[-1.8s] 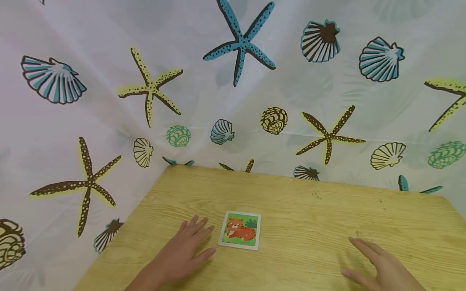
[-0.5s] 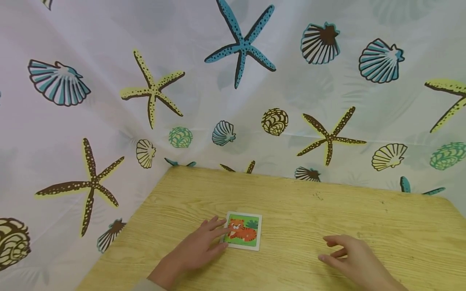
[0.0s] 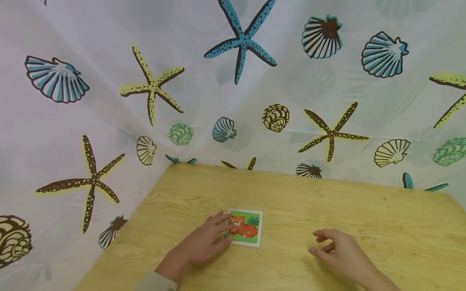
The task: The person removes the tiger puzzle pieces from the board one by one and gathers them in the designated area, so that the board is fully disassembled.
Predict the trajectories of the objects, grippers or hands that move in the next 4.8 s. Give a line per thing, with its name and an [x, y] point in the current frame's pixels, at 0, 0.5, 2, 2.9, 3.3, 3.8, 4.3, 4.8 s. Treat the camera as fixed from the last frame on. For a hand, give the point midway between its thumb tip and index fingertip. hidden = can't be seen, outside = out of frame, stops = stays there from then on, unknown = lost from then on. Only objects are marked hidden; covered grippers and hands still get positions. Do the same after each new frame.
left hand: [222, 223] [228, 223] [239, 219] stops
right hand: [289, 232] [275, 227] [246, 218] [241, 213] stops

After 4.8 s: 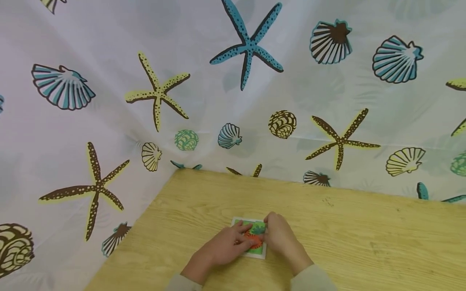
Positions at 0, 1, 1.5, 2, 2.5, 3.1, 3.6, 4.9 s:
green puzzle piece with teal leaves: [259, 227] [261, 229] [268, 229] [276, 229] [278, 229] [280, 230] [279, 231] hidden
right hand: [246, 221] [250, 217] [256, 216] [262, 217] [266, 218] [268, 219] [265, 217] [247, 229]

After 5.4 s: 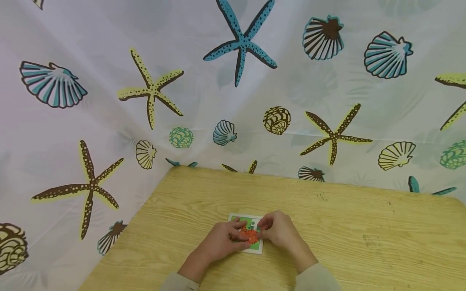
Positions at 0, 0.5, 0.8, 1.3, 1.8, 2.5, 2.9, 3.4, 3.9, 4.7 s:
orange and teal tiger-back puzzle piece: [254, 234] [255, 232] [257, 231] [263, 228] [268, 226] [279, 223] [284, 223] [290, 224] stops
right hand: [243, 223] [244, 219] [246, 218] [252, 215] [257, 214] [266, 211] [270, 210] [275, 211] [277, 215] [279, 215]

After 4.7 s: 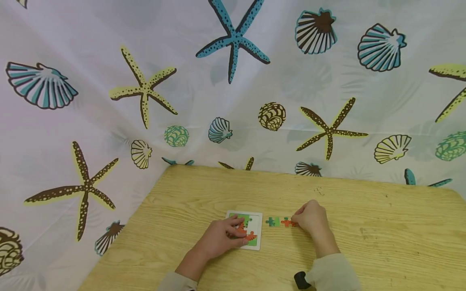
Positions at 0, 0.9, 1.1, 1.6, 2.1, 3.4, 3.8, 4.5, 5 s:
right hand: [276, 212] [268, 208] [267, 209] [262, 212] [256, 215] [240, 229] [240, 230] [240, 231] [239, 227]

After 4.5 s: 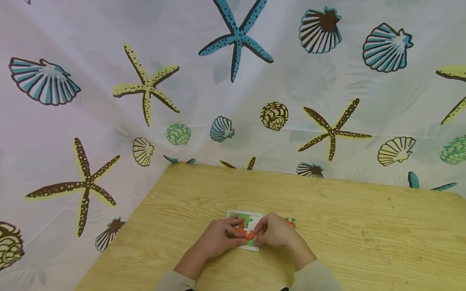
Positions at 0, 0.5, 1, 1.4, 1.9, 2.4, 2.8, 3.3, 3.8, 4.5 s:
orange and green corner puzzle piece: [251, 238] [251, 237] [255, 232] [257, 232] [259, 230] [264, 226] [263, 225] [266, 222] [267, 222] [276, 219]
right hand: [241, 230] [239, 226] [243, 221] [244, 220] [248, 218] [249, 214] [250, 215] [253, 210] [255, 211] [264, 208]

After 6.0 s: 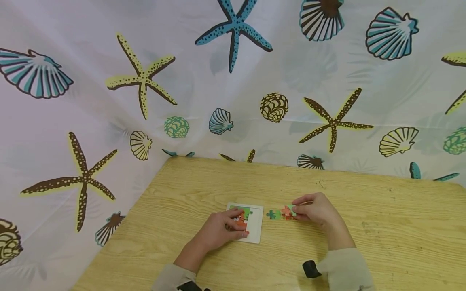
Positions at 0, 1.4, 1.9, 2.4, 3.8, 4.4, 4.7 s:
orange and green corner puzzle piece: [289, 211] [303, 214] [305, 215] [304, 217] hidden [308, 216] [308, 216]
right hand: [274, 200] [288, 202] [289, 207] [289, 207] [264, 199] [250, 204] [245, 205]

